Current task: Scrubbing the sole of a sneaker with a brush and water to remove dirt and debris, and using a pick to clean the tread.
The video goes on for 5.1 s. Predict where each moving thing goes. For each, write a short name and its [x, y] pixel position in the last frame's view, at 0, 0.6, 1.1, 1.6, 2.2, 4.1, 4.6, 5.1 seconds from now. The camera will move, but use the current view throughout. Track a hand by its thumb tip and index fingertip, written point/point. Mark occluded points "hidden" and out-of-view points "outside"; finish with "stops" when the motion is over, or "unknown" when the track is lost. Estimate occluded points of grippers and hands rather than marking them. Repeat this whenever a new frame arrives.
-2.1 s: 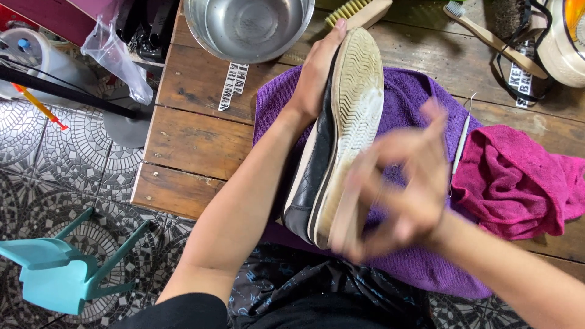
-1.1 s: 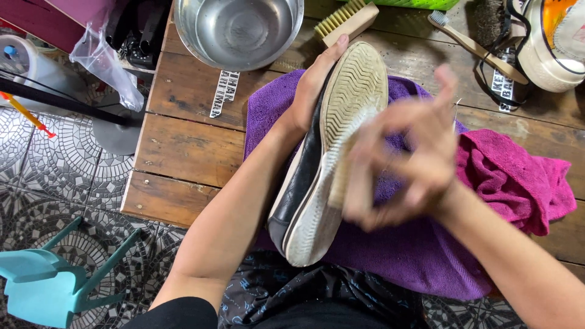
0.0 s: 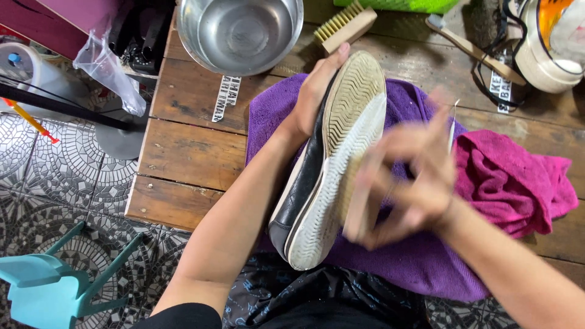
black sneaker with white sole: [329, 161] [333, 168] [336, 170] [328, 176] [328, 173] [324, 160] [327, 158] [327, 163]
wooden scrub brush with pale bristles: [357, 196] [379, 142] [370, 165] [355, 165] [355, 157] [353, 191] [344, 201] [371, 131]
left hand: [348, 48]/[359, 80] [360, 55]/[378, 83] [374, 60]/[366, 99] [370, 62]/[378, 108] [367, 55]/[360, 93] [345, 38]/[340, 80] [343, 43]/[364, 61] [353, 49]/[357, 70]
right hand: [439, 126]/[430, 137] [372, 192]/[389, 123] [377, 217]/[378, 144] [376, 212]/[358, 144] [375, 163]/[371, 131] [435, 125]/[432, 140] [382, 241]/[356, 178] [371, 202]/[377, 119]

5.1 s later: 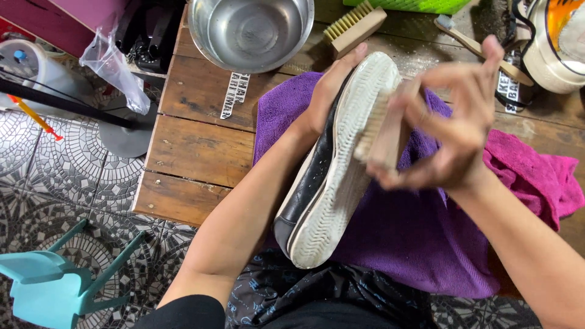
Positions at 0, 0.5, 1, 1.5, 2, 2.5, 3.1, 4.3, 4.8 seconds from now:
black sneaker with white sole: [336, 162] [337, 170] [336, 171] [344, 180] [339, 184] [341, 183] [341, 188] [342, 182] [344, 184]
wooden scrub brush with pale bristles: [384, 130] [393, 121] [376, 138] [407, 125] [406, 137] [414, 115] [391, 159] [412, 109] [394, 161]
left hand: [365, 49]/[368, 70] [375, 57]/[371, 99] [373, 62]/[372, 84] [394, 72]/[373, 104] [383, 93]/[386, 84] [393, 78]/[385, 112] [397, 75]/[391, 125] [387, 63]/[375, 111] [392, 64]/[377, 108]
right hand: [383, 200]/[389, 118] [382, 156]/[404, 96] [367, 174]/[391, 107] [397, 162]/[421, 97] [392, 168]/[422, 104] [395, 159]/[426, 95] [375, 192]/[402, 130] [385, 152]/[420, 95] [378, 191]/[406, 129]

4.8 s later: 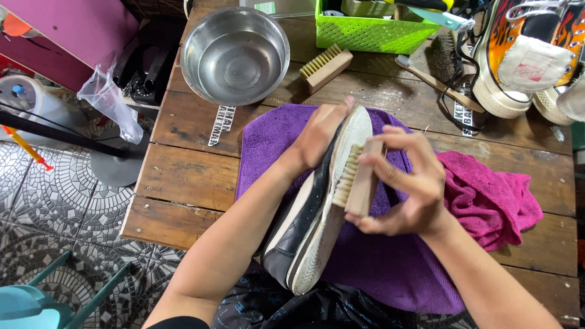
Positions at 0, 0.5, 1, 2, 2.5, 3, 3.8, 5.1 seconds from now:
wooden scrub brush with pale bristles: [359, 178] [367, 140] [357, 163] [378, 135] [354, 171] [374, 154] [348, 179] [266, 38]
left hand: [355, 97]/[345, 133] [351, 99]/[339, 130] [355, 102]/[347, 138] [362, 110]/[351, 141] [358, 104]/[345, 136] [352, 95]/[337, 130] [343, 99]/[352, 131] [342, 92]/[330, 112]
right hand: [348, 206]/[367, 150] [352, 179]/[374, 126] [345, 189]/[368, 137] [365, 170]/[383, 124] [347, 197]/[365, 144] [358, 179]/[379, 137] [345, 214]/[358, 153] [250, 68]/[261, 25]

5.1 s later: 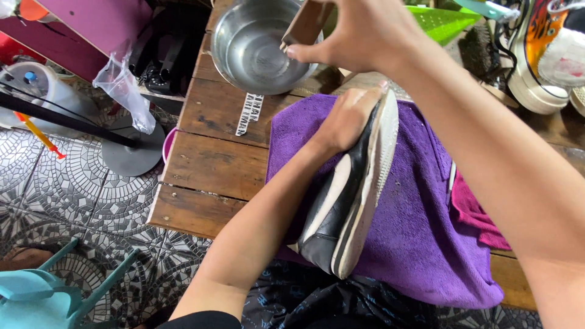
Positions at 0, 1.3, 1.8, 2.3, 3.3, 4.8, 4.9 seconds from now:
black sneaker with white sole: [354, 186] [351, 186] [351, 187] [350, 180] [345, 177] [342, 170] [341, 165]
wooden scrub brush with pale bristles: [305, 24] [316, 30] [327, 22] [459, 75] [385, 192] [380, 210] [394, 154]
left hand: [382, 81]/[368, 102] [379, 84]/[357, 105] [382, 82]/[363, 108] [378, 74]/[371, 113] [369, 77]/[380, 85] [354, 69]/[375, 82] [352, 66]/[371, 78]
right hand: [287, 55]/[299, 11] [319, 70]/[310, 3] [320, 63]/outside [460, 104]/[460, 63] [380, 222]/[381, 166] [387, 240]/[383, 178] [381, 193]/[396, 143]

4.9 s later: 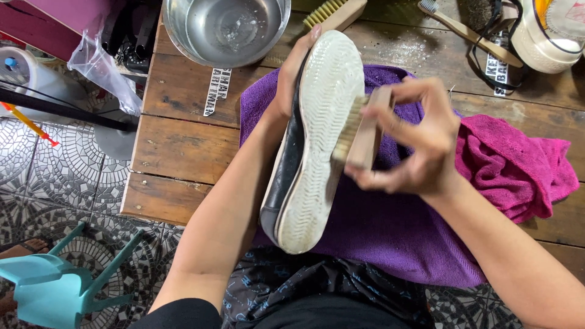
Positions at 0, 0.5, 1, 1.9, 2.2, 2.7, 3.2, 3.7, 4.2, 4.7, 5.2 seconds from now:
wooden scrub brush with pale bristles: [362, 131] [355, 145] [330, 215] [329, 197] [321, 238] [329, 199] [344, 176] [330, 228] [333, 231] [327, 217] [361, 146]
left hand: [318, 28]/[343, 41] [320, 27]/[344, 28] [320, 33]/[337, 24] [323, 29]/[348, 37] [321, 31]/[338, 28] [322, 36]/[333, 34] [324, 28]/[340, 47] [322, 26]/[330, 60] [323, 28]/[349, 44] [318, 24]/[356, 16] [315, 22]/[337, 42]
right hand: [348, 176]/[365, 118] [342, 194]/[357, 129] [331, 260]/[327, 197] [333, 238]/[336, 174] [337, 270]/[320, 220] [327, 237]/[336, 176] [326, 223]/[344, 162] [337, 270]/[330, 208] [341, 264]/[328, 208] [342, 257]/[330, 195] [348, 184]/[363, 129]

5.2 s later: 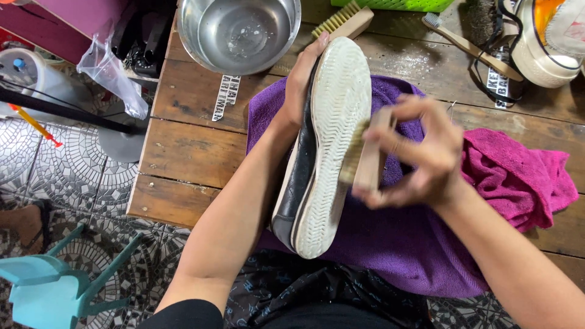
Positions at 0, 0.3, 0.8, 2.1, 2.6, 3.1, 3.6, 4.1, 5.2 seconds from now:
black sneaker with white sole: [323, 149] [324, 151] [324, 152] [329, 163] [329, 157] [331, 165] [325, 173] [322, 175] [325, 169]
wooden scrub brush with pale bristles: [367, 154] [341, 218] [380, 148] [367, 160] [350, 205] [355, 207] [373, 110] [351, 145] [351, 172]
left hand: [325, 35]/[345, 54] [329, 38]/[359, 35] [327, 36]/[344, 50] [357, 71]/[361, 68] [346, 45]/[355, 64] [357, 52]/[353, 91] [364, 58]/[371, 93] [360, 55]/[355, 89] [358, 52]/[356, 91]
right hand: [355, 190]/[370, 137] [360, 255]/[343, 192] [368, 193]/[379, 135] [359, 198]/[366, 146] [394, 188]/[387, 167] [368, 242]/[352, 181] [367, 159]/[376, 88] [360, 144]/[366, 104] [348, 213]/[357, 149]

